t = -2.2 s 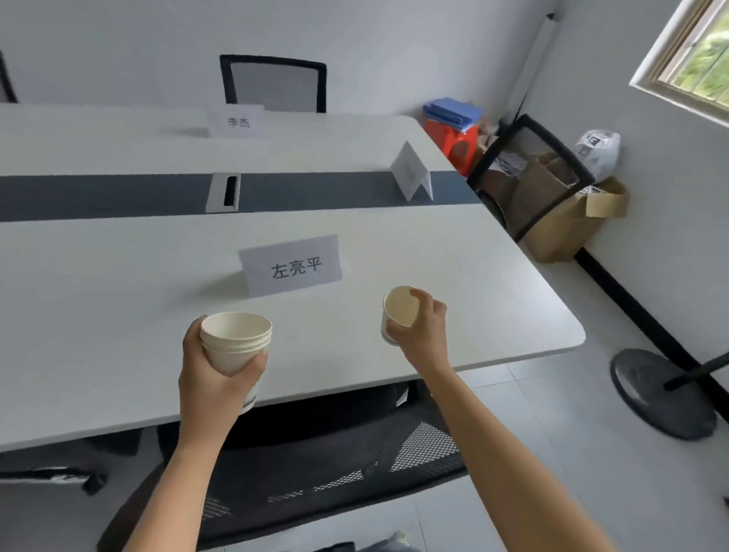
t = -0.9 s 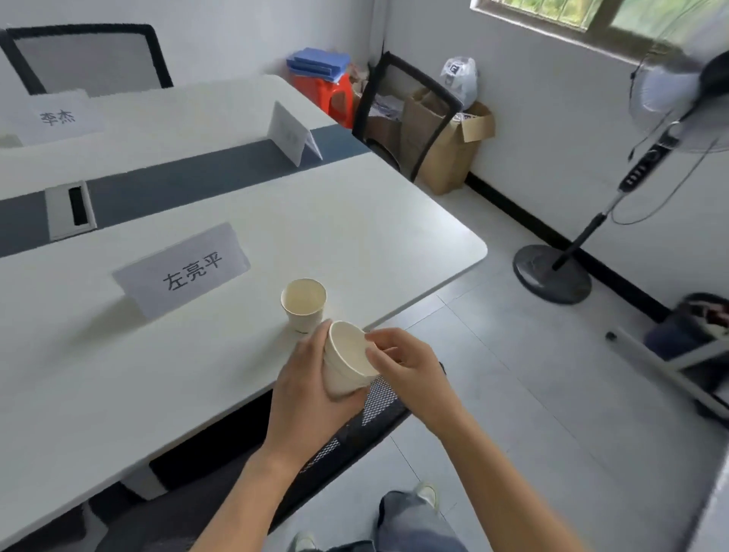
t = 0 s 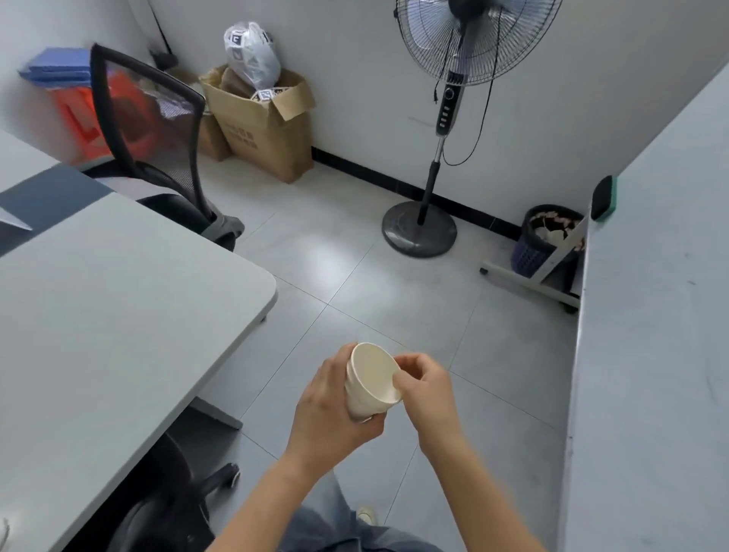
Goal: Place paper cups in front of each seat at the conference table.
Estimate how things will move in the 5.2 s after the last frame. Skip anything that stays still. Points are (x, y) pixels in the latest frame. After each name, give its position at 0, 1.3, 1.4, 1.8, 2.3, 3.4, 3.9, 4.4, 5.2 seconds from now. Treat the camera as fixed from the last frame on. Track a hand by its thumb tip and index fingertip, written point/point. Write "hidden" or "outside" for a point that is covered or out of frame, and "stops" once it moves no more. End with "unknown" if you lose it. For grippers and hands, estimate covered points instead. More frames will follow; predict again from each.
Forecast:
white paper cup: hidden (315, 141) (318, 126) (302, 81) (249, 32) (140, 19) (41, 33) (0, 102) (11, 144)
stack of white paper cups: (371, 382) (307, 142) (313, 128) (301, 93) (245, 44) (97, 27) (63, 80) (62, 85) (80, 102)
left hand: (385, 410)/(359, 346) (322, 142)/(300, 126) (329, 129)/(306, 111) (317, 91)/(291, 81) (261, 49)/(239, 24) (101, 24)/(71, 19) (56, 72)/(35, 79) (60, 87)/(46, 78) (79, 97)/(67, 105)
right hand: (391, 375)/(383, 367) (325, 126)/(316, 116) (327, 109)/(318, 102) (306, 65)/(299, 58) (244, 29)/(243, 6) (144, 10)/outside (47, 25)/(20, 0) (14, 88)/outside (29, 126)/outside

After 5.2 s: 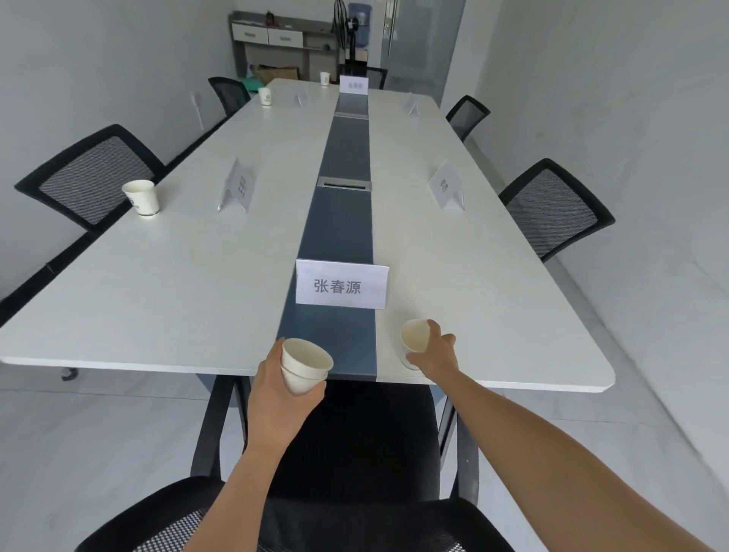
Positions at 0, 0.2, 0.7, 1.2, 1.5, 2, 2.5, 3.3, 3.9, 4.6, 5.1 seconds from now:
white paper cup: hidden hidden hidden hidden outside outside outside (715, 275) (666, 225) (604, 182) (590, 151)
stack of white paper cups: (304, 368) (313, 366) (387, 383) outside outside outside outside (706, 282) (658, 235) (592, 200) (582, 166)
left hand: (329, 382)/(290, 341) (339, 382)/(300, 339) (410, 408)/(394, 354) outside outside outside outside (721, 294)/(712, 269) (671, 239)/(655, 222) (603, 201)/(584, 190) (591, 167)/(572, 159)
right hand: (410, 357)/(428, 320) (406, 363)/(426, 317) (433, 377)/(430, 362) outside outside outside outside (716, 274)/(720, 263) (669, 221)/(658, 216) (606, 182)/(600, 174) (593, 150)/(584, 145)

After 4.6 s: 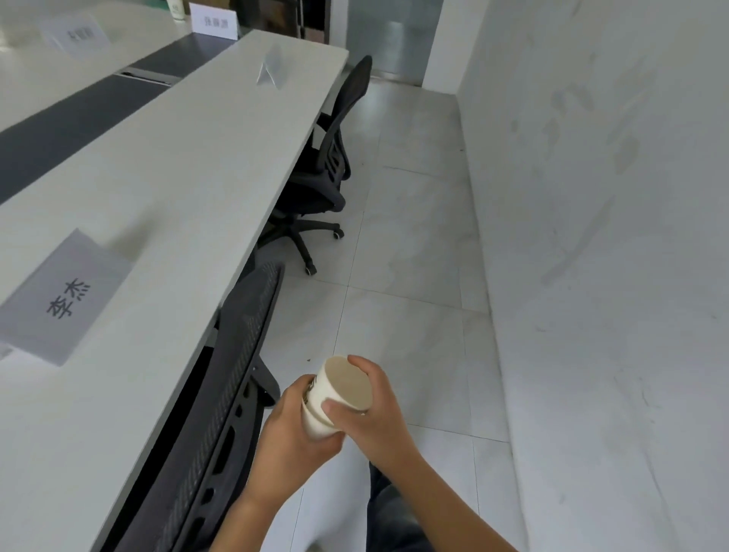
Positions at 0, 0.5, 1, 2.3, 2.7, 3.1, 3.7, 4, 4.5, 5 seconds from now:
white paper cup: (341, 388) (417, 241) (328, 152) (165, 248) (173, 209) (173, 209) hidden hidden hidden hidden
stack of white paper cups: (318, 419) (397, 272) (318, 190) (133, 296) (174, 235) (228, 200) (402, 148) (444, 148) (448, 110) (447, 93)
left hand: (347, 430)/(321, 376) (420, 275)/(389, 247) (343, 188)/(298, 163) (163, 277)/(61, 316) (203, 238)/(132, 242) (249, 213)/(190, 202) (406, 169)/(383, 150) (448, 165)/(429, 151) (448, 124)/(435, 110) (448, 105)/(437, 95)
right hand: (322, 407)/(344, 355) (410, 247)/(412, 222) (336, 154)/(324, 134) (176, 269)/(141, 236) (178, 228)/(137, 209) (235, 196)/(199, 178) (412, 129)/(399, 121) (449, 133)/(449, 126) (449, 97)/(453, 95) (449, 84)/(451, 80)

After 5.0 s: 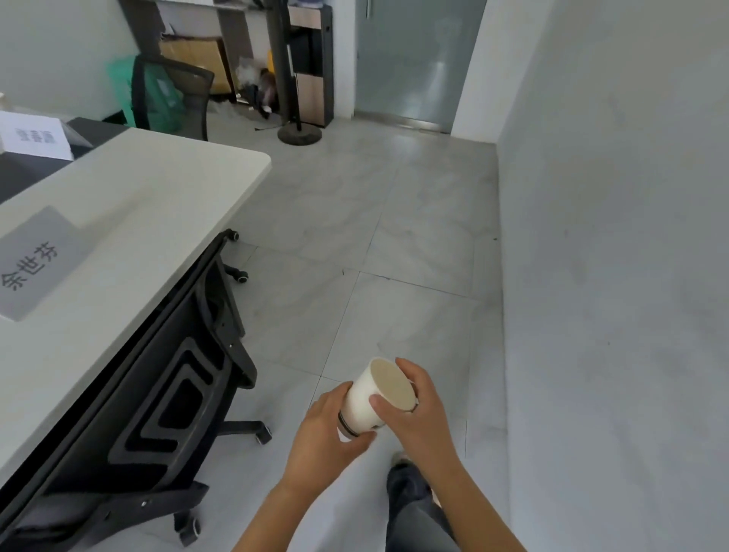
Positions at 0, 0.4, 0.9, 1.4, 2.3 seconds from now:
stack of white paper cups: (375, 398) (391, 278) (302, 210) (257, 181) (174, 163)
left hand: (377, 428)/(356, 377) (398, 304)/(371, 279) (312, 230)/(289, 216) (269, 195)/(246, 188) (142, 244)/(102, 264)
right hand: (369, 399)/(392, 357) (391, 269)/(394, 241) (296, 209)/(298, 179) (251, 176)/(247, 162) (174, 166)/(156, 150)

